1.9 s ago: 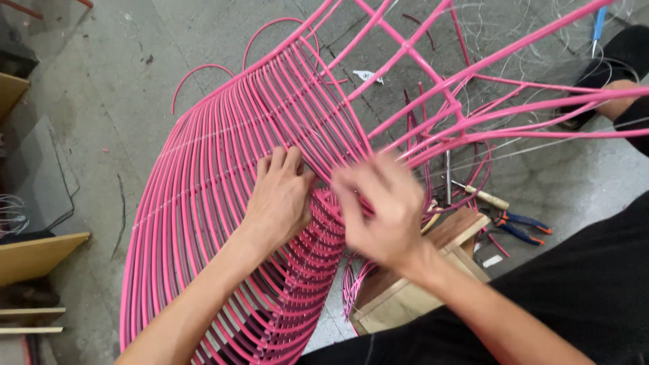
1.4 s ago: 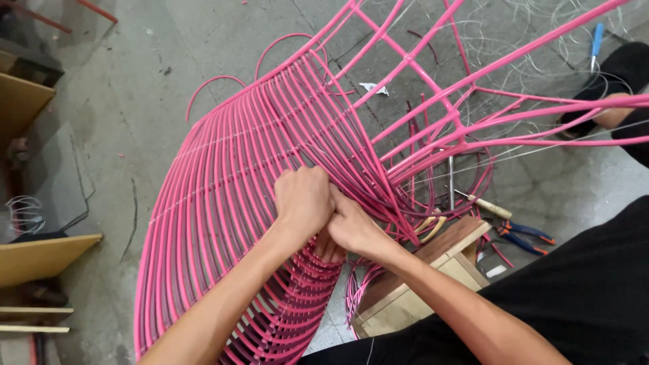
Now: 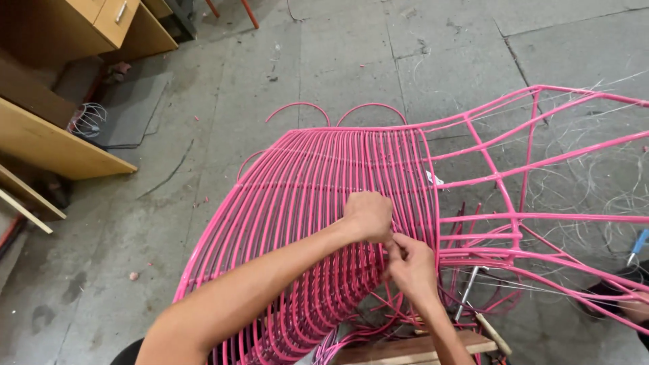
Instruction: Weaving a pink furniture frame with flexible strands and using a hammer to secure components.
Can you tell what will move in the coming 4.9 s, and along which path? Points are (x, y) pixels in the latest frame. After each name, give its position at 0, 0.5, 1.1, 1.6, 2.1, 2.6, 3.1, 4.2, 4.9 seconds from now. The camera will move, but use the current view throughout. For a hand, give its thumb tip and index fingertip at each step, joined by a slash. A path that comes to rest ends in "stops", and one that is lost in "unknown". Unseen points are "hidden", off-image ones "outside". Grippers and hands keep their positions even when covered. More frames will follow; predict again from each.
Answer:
pink woven chair frame: (390, 191) (387, 192) (388, 193) (388, 193) (389, 194) (392, 196) (391, 199) (394, 201) (376, 188)
clear nylon binding line: (391, 236) (389, 236) (391, 232) (388, 234) (391, 231) (393, 236) (394, 248) (470, 347) outside
left hand: (389, 246)/(375, 223) (385, 235)/(373, 221) (380, 234)/(372, 224) (381, 230)/(377, 225) (383, 241)/(377, 225) (379, 231)/(380, 227) (383, 238)/(381, 235) (441, 310)/(418, 308) (415, 302)/(392, 322)
right hand: (391, 240)/(381, 239) (380, 242)/(369, 239) (384, 238)/(387, 241) (384, 249)/(377, 254) (383, 235)/(378, 241) (393, 240)/(390, 247) (415, 245)/(401, 265) outside unknown

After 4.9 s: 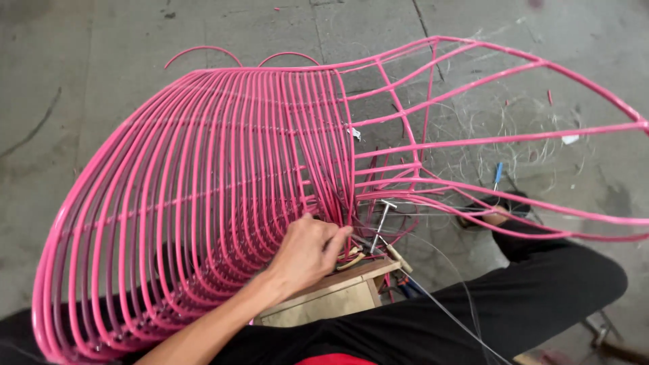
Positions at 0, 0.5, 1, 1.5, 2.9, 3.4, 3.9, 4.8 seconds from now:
pink woven chair frame: (309, 132) (313, 132) (302, 118) (300, 140) (305, 144) (310, 153) (314, 150) (293, 177)
clear nylon binding line: (416, 284) (386, 241) (308, 177) (309, 167) (309, 154) (305, 167) (356, 180) (281, 207)
left hand: (349, 232)/(329, 253) (345, 241)/(326, 256) (316, 219)/(319, 212) (314, 185)/(307, 166) (291, 165)/(287, 166) (295, 166)/(293, 167) (300, 166)/(301, 166) (276, 176)/(273, 179)

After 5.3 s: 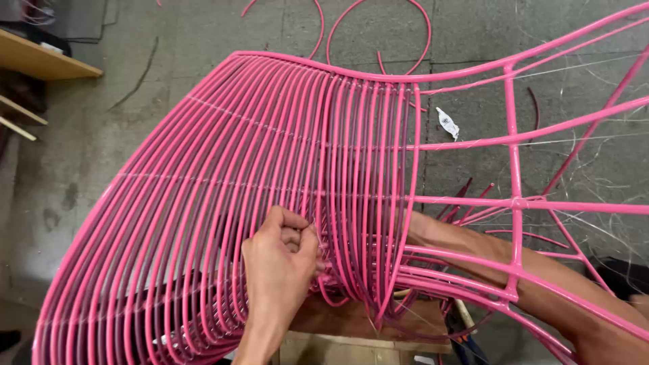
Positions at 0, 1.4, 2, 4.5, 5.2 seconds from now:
pink woven chair frame: (345, 196) (339, 205) (393, 185) (430, 238) (430, 238)
clear nylon binding line: (315, 228) (341, 272) (384, 292) outside outside
left hand: (311, 228)/(307, 229) (317, 289)/(324, 260) (392, 337)/(404, 331) outside outside
right hand: (403, 235)/(392, 224) (426, 229)/(384, 208) (493, 223)/(482, 213) outside outside

